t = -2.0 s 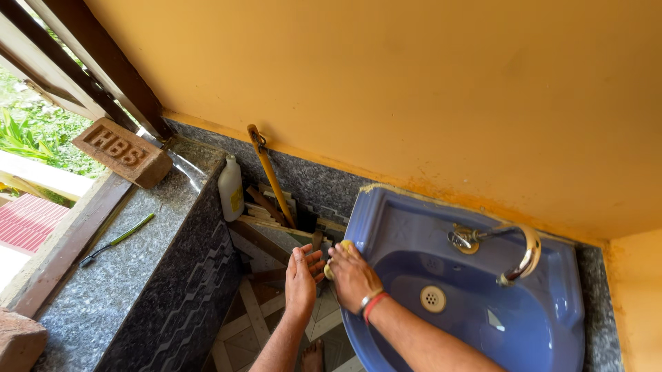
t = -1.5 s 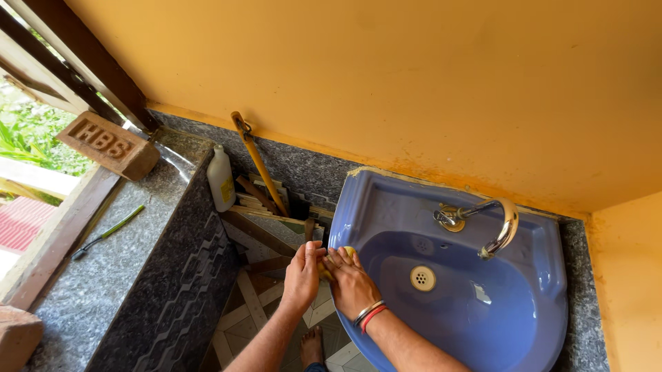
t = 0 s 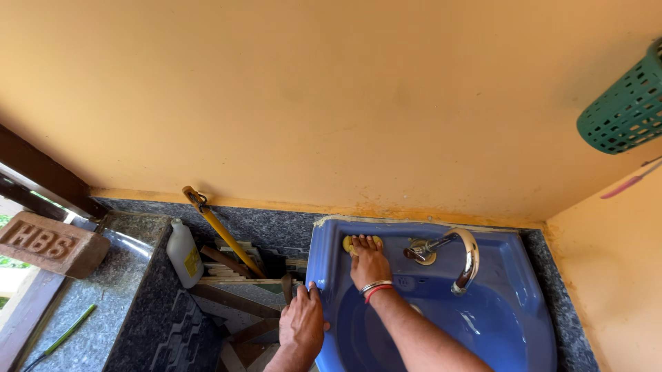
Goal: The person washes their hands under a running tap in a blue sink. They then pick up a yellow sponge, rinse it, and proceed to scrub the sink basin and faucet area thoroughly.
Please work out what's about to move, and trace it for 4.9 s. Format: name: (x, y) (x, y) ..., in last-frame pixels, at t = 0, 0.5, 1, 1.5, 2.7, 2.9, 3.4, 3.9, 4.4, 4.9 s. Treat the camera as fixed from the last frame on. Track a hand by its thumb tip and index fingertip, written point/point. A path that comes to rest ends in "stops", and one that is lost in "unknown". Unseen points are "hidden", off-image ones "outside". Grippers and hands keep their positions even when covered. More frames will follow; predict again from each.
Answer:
yellow sponge: (362, 244) (382, 242) (353, 280) (318, 291) (469, 273) (461, 262) (463, 253) (486, 260) (484, 261) (509, 240)
left hand: (325, 328)/(307, 283) (324, 324)/(306, 280) (314, 313)/(311, 279) (298, 271)/(295, 272) (347, 263)/(327, 226) (342, 255)/(328, 224) stops
right hand: (355, 256)/(355, 238) (374, 254)/(376, 233) (352, 297)/(343, 278) (317, 317)/(301, 308) (445, 283)/(445, 266) (439, 277)/(439, 262) (451, 266)/(453, 246) (477, 263)/(483, 250) (476, 266)/(479, 253) (513, 237)/(505, 243)

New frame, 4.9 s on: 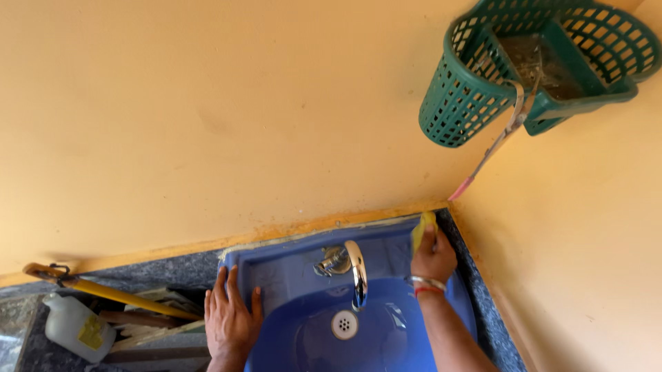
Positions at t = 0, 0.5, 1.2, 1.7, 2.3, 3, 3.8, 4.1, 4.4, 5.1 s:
yellow sponge: (423, 230) (365, 239) (440, 286) (426, 255) (433, 270) (433, 245) (453, 316) (428, 305) (422, 296) (414, 280)
right hand: (424, 228)/(422, 233) (357, 253)/(357, 240) (436, 304)/(434, 287) (415, 267)/(414, 249) (436, 278)/(432, 262) (436, 248)/(436, 238) (441, 321)/(443, 300) (420, 311)/(407, 291) (400, 297)/(394, 285) (414, 263)/(415, 254)

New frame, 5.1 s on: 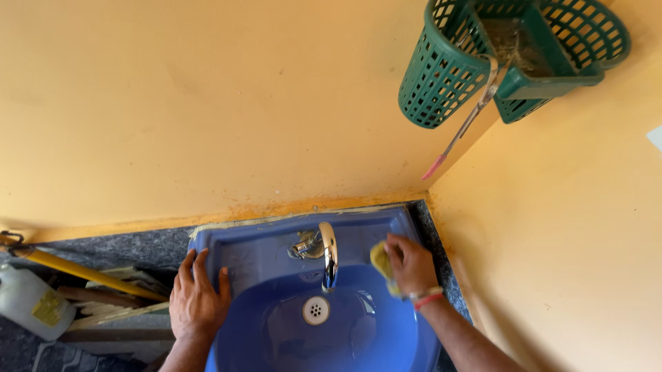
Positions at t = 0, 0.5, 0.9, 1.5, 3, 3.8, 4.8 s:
yellow sponge: (385, 263) (381, 240) (381, 238) (370, 239) (242, 255) (184, 308) outside
left hand: (222, 269)/(200, 249) (223, 271)/(201, 251) (225, 271)/(203, 252) (222, 271)/(201, 252) (206, 273)/(190, 255) (114, 371)/(127, 350) (187, 343)/(182, 325)
right hand: (386, 247)/(388, 238) (377, 261)/(378, 232) (381, 259)/(376, 229) (370, 256)/(368, 236) (242, 273)/(237, 249) (188, 329)/(184, 301) outside

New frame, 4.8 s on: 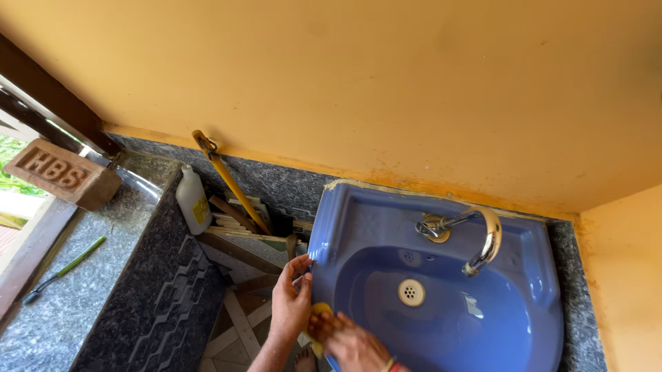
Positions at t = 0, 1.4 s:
yellow sponge: (320, 324) (321, 279)
left hand: (308, 273)/(305, 256) (270, 286)/(286, 275)
right hand: (335, 342)/(319, 318) (333, 305)/(314, 285)

